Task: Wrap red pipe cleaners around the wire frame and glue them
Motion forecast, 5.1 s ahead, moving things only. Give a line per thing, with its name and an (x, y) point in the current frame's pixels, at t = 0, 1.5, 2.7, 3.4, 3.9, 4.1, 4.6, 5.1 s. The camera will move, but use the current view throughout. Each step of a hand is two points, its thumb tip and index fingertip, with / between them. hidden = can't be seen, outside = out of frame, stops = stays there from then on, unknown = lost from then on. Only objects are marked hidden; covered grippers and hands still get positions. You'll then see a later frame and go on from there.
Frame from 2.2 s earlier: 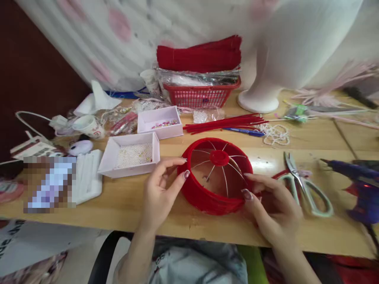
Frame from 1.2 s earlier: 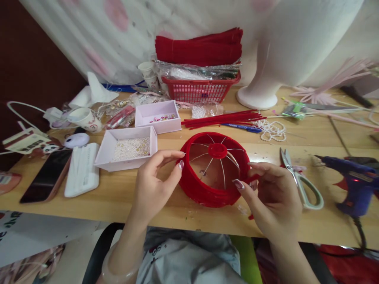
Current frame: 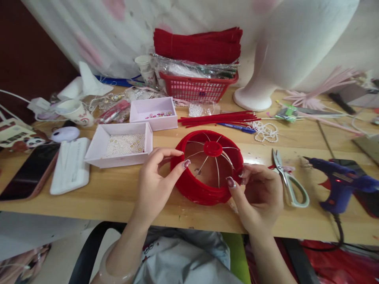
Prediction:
round wire frame wrapped in red pipe cleaners: (207, 167) (209, 168) (214, 181) (220, 189) (224, 195) (214, 185) stops
left hand: (186, 160)/(181, 156) (159, 156)/(165, 163) (200, 177)/(193, 182) (221, 176)/(199, 172) (217, 219)/(197, 211) (183, 182)/(168, 188) unknown
right hand: (229, 178)/(244, 168) (228, 180)/(235, 174) (233, 181)/(234, 176) (233, 182)/(233, 175) (233, 184)/(234, 177) (234, 183)/(234, 177) (234, 184)/(234, 176) (233, 182)/(249, 160)

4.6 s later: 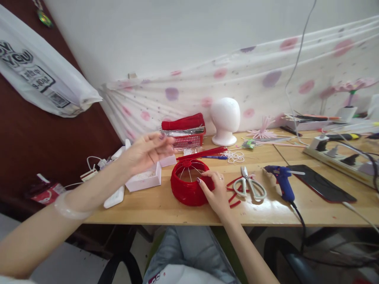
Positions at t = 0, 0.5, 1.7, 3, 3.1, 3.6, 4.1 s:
left hand: (168, 133)/(162, 142) (175, 143)/(172, 148) (196, 131)/(198, 134) (171, 116)/(170, 117) (180, 117)/(179, 118) (279, 154)/(284, 143) unknown
right hand: (200, 180)/(201, 177) (201, 180)/(205, 166) (202, 180)/(213, 164) (202, 180)/(204, 172) stops

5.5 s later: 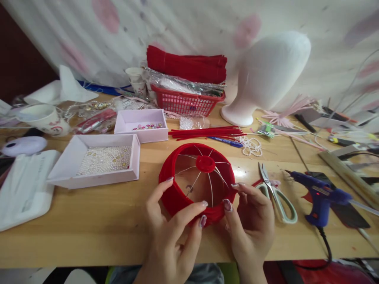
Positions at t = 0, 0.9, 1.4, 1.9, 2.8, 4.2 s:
left hand: (188, 215)/(199, 205) (186, 210)/(194, 204) (186, 207)/(196, 202) (184, 223)/(194, 211) (171, 208)/(175, 194) (173, 197)/(172, 180)
right hand: (224, 201)/(239, 187) (218, 204)/(240, 184) (215, 206)/(236, 185) (216, 206)/(237, 183) (217, 206)/(234, 184) (215, 206)/(231, 185)

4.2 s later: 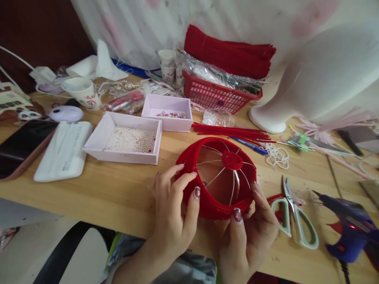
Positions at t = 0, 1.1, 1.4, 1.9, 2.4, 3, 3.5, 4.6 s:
left hand: (191, 190)/(195, 174) (192, 185)/(198, 174) (190, 183)/(196, 174) (188, 190)/(198, 174) (185, 189)/(197, 168) (188, 203)/(206, 187) (196, 187)/(202, 180) (155, 184)/(165, 172)
right hand: (233, 210)/(257, 193) (232, 211)/(253, 194) (231, 210)/(252, 194) (230, 211)/(252, 195) (230, 211)/(252, 195) (233, 212)/(253, 193) (233, 211)/(254, 194) (236, 213)/(266, 193)

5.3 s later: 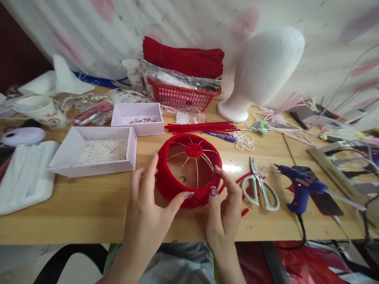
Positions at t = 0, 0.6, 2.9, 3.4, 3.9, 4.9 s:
round wire frame wrapped in red pipe cleaners: (189, 170) (196, 167) (192, 171) (192, 171) (193, 170) (184, 169)
left hand: (183, 186)/(160, 154) (178, 179)/(166, 157) unknown
right hand: (214, 191)/(221, 170) (218, 181)/(215, 181) (208, 196)/(222, 180) (217, 199)/(230, 184) (356, 247)/(329, 239) unknown

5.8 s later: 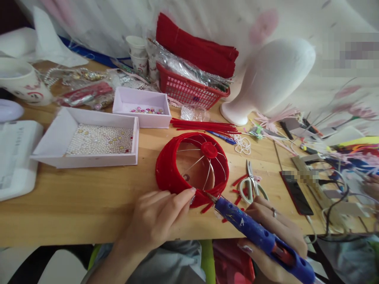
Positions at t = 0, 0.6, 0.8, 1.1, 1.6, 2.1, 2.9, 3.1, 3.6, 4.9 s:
round wire frame wrapped in red pipe cleaners: (192, 169) (191, 169) (191, 169) (191, 169) (192, 168) (194, 169) (198, 171) (198, 171) (200, 172) (197, 172)
blue hot glue gun: (261, 237) hidden hidden hidden hidden hidden (309, 203) (313, 205) stops
left hand: (185, 198)/(193, 191) (183, 199)/(194, 191) (182, 198)/(193, 191) (182, 198)/(194, 191) (182, 199)/(194, 191) (182, 200)/(191, 192) (186, 193)/(188, 182) (188, 192)/(189, 183) (196, 192)/(192, 187) (200, 193)/(191, 188)
right hand: (242, 237)/(244, 229) (242, 235)/(243, 227) (240, 233)/(243, 225) (239, 228)/(240, 223) (238, 223)/(239, 215) (288, 262)/(257, 227) (278, 193)/(278, 195) (294, 211)/(307, 216) (243, 202)/(244, 196) (248, 181)/(239, 187)

